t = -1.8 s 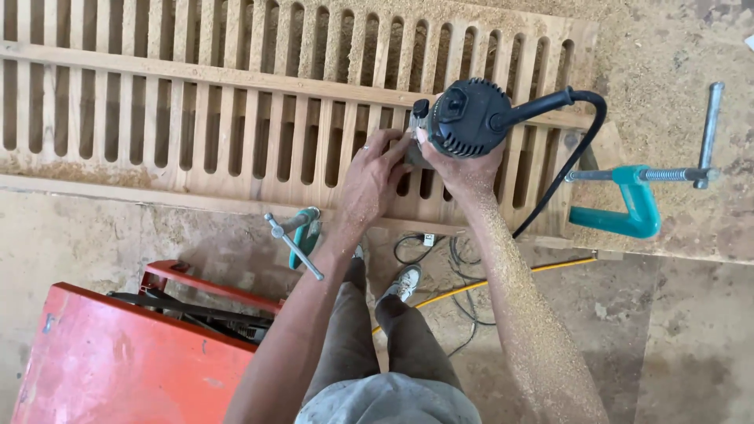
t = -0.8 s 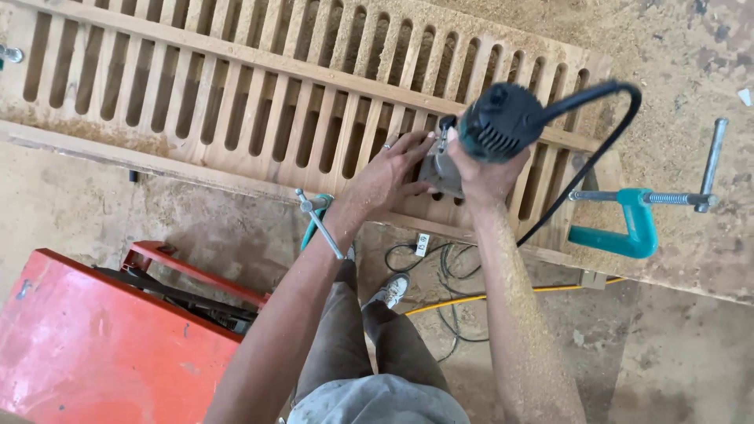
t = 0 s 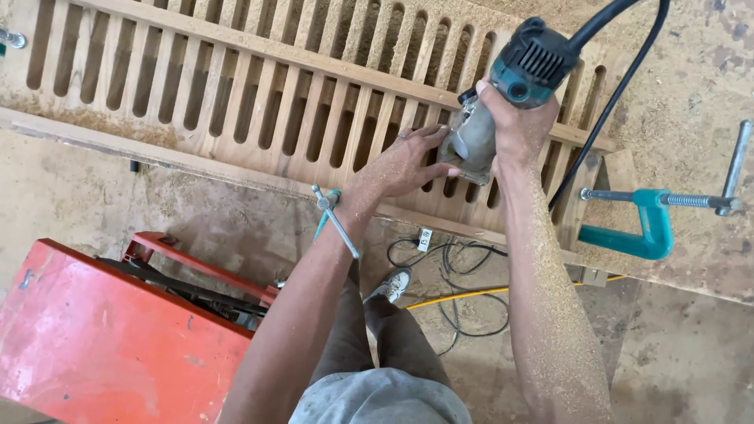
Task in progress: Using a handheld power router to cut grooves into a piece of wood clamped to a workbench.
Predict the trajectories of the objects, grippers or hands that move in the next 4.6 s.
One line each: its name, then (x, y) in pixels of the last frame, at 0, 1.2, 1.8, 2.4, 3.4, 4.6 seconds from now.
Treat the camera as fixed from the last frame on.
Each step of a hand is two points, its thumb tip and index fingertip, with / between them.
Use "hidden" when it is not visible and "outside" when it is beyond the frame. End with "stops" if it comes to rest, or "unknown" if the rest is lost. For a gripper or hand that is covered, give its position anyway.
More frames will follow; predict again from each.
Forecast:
teal and black corded trim router: (509, 97) (477, 69) (479, 87) (469, 139) (475, 137) (482, 126)
left hand: (457, 172)/(450, 128) (438, 150)/(422, 149) (430, 161)/(429, 135) (417, 187)/(414, 143) (413, 175)/(420, 127) (420, 158)/(422, 118)
right hand: (480, 83)/(495, 77) (450, 63)/(468, 56) (451, 78)/(471, 66) (432, 122)/(452, 109) (425, 121)/(441, 107) (431, 120)/(459, 95)

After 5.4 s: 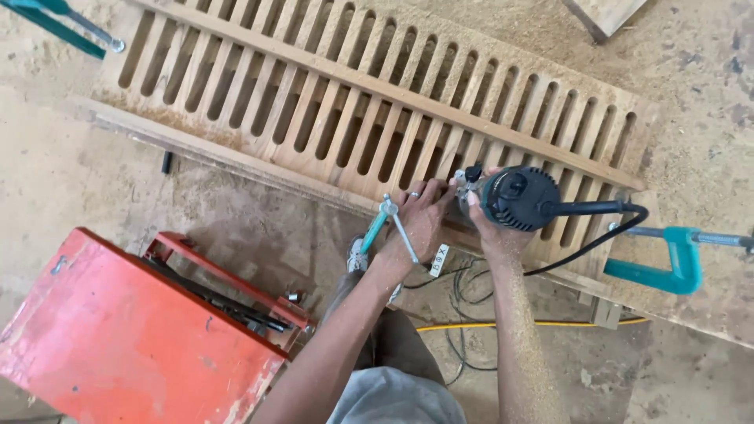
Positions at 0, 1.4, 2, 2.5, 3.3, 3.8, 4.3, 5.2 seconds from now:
teal and black corded trim router: (509, 198) (510, 202) (506, 211) (498, 210) (519, 153) (526, 153) (516, 183) (527, 140)
left hand: (448, 228)/(455, 185) (446, 248)/(457, 171) (446, 245)/(459, 177) (444, 247)/(448, 182) (451, 189)/(457, 156) (447, 192)/(465, 154) (451, 215)/(458, 182) (468, 198)/(467, 173)
right hand: (463, 193)/(489, 175) (464, 196)/(489, 179) (464, 200)/(485, 185) (456, 192)/(482, 176) (480, 141)/(506, 127) (478, 146)/(523, 117) (521, 193)/(521, 166) (481, 133)/(530, 113)

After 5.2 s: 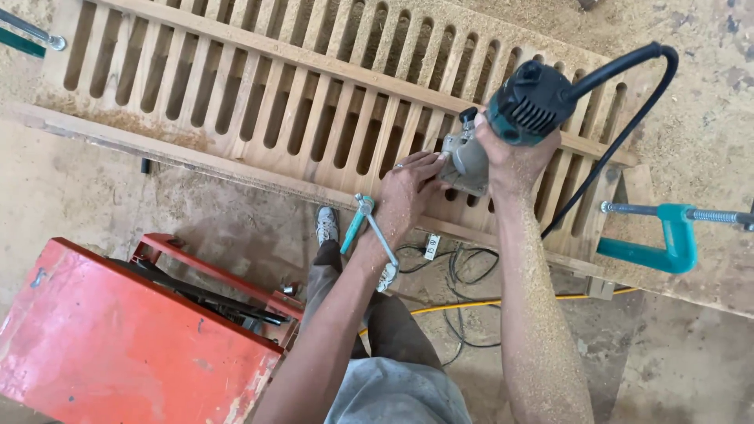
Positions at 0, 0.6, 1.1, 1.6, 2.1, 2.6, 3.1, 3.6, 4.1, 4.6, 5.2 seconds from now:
teal and black corded trim router: (512, 120) (513, 101) (501, 89) (479, 79) (481, 82) (477, 85) (475, 106) (476, 144) (474, 154) (472, 156) (478, 139)
left hand: (453, 184)/(451, 157) (454, 172)/(452, 151) (455, 152)/(450, 144) (439, 150)/(430, 142) (424, 156)/(426, 161) (412, 172)/(421, 169) (414, 183)/(419, 160) (410, 207)/(403, 201) (383, 261)/(381, 267) (368, 166)/(376, 142) (409, 169)/(417, 131)
right hand: (463, 116)/(514, 91) (475, 95)/(501, 81) (479, 75)/(499, 62) (455, 67)/(470, 58) (453, 72)/(470, 69) (444, 76)/(460, 69) (440, 99)/(475, 83) (428, 146)/(485, 111) (427, 152)/(477, 121) (424, 149)/(468, 118) (425, 137)/(461, 105)

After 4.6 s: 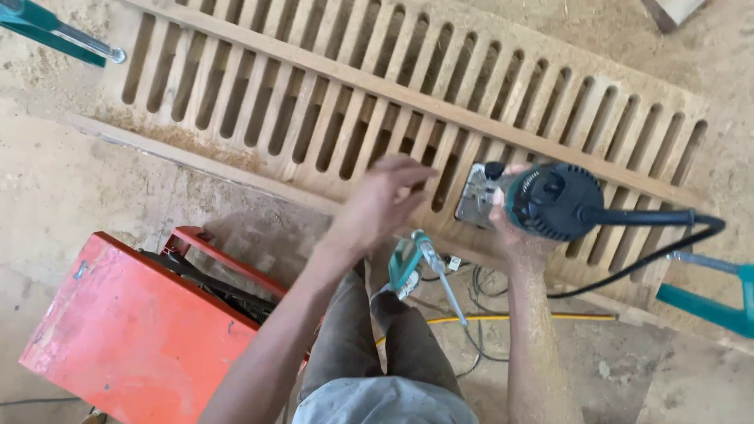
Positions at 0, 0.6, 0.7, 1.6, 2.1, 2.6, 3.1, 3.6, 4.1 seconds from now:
teal and black corded trim router: (540, 200) (548, 182) (551, 179) (552, 183) (545, 206) (530, 230) (531, 230) (524, 245) (520, 238)
left hand: (426, 202)/(436, 178) (464, 201)/(475, 163) (464, 198)/(475, 162) (481, 193)/(489, 154) (466, 203)/(487, 176) (455, 212)/(479, 187) (460, 188)/(485, 179) (449, 196)/(473, 188) (459, 210)/(479, 175)
right hand: (485, 186)/(540, 160) (488, 174)/(534, 147) (494, 164)/(540, 136) (504, 162)/(543, 143) (498, 187)/(534, 169) (484, 211)/(522, 198) (487, 209)/(519, 194) (481, 218)/(521, 207) (479, 220)/(527, 194)

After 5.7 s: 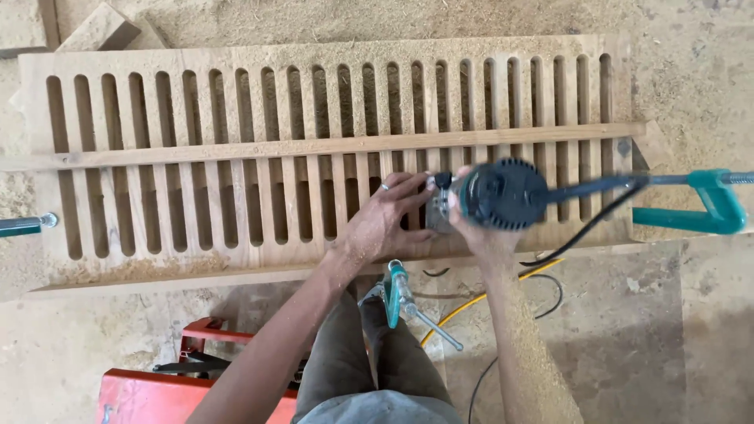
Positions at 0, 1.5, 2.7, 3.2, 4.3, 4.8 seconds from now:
teal and black corded trim router: (492, 197) (477, 125) (455, 118) (458, 134) (462, 194) (461, 177)
left hand: (432, 236)/(436, 190) (435, 211)/(431, 182) (418, 211)/(408, 177) (412, 222)/(407, 180) (403, 230)/(400, 187) (402, 212)/(397, 176)
right hand: (506, 225)/(486, 183) (439, 118)/(464, 107) (424, 114)/(445, 103) (413, 150)/(441, 127) (412, 188)/(422, 166) (402, 177)/(421, 149)

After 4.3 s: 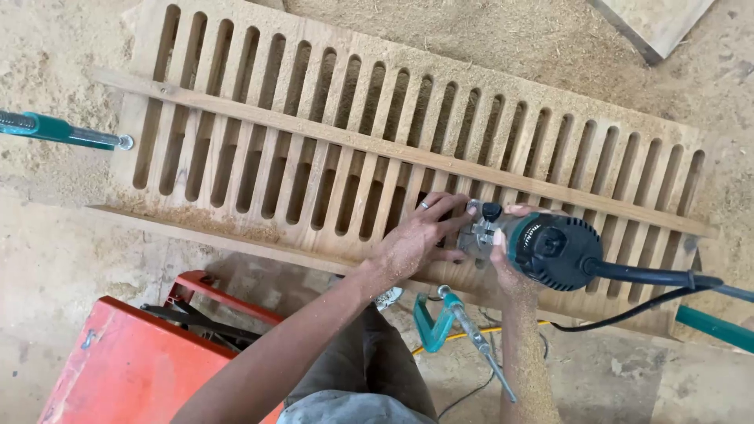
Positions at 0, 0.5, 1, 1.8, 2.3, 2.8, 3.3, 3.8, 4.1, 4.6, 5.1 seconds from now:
teal and black corded trim router: (540, 246) (544, 230) (550, 225) (538, 260) (531, 278) (535, 262) (528, 285) (524, 290) (522, 294) (534, 251) (538, 225)
left hand: (462, 259)/(474, 218) (467, 242)/(473, 207) (474, 238)/(477, 204) (462, 258)/(477, 219) (458, 267)/(463, 254) (442, 282)/(441, 278) (454, 250)/(474, 234) (447, 248)/(470, 235) (453, 258)/(468, 236) (460, 259)/(478, 200) (468, 237)/(481, 192)
right hand: (491, 224)/(511, 208) (484, 211)/(516, 192) (488, 203)/(537, 182) (486, 241)/(515, 227) (487, 252)/(517, 238) (492, 247)/(527, 228) (484, 271)/(519, 254) (468, 271)/(511, 257) (470, 268)/(512, 255) (479, 230)/(521, 216) (487, 214)/(531, 192)

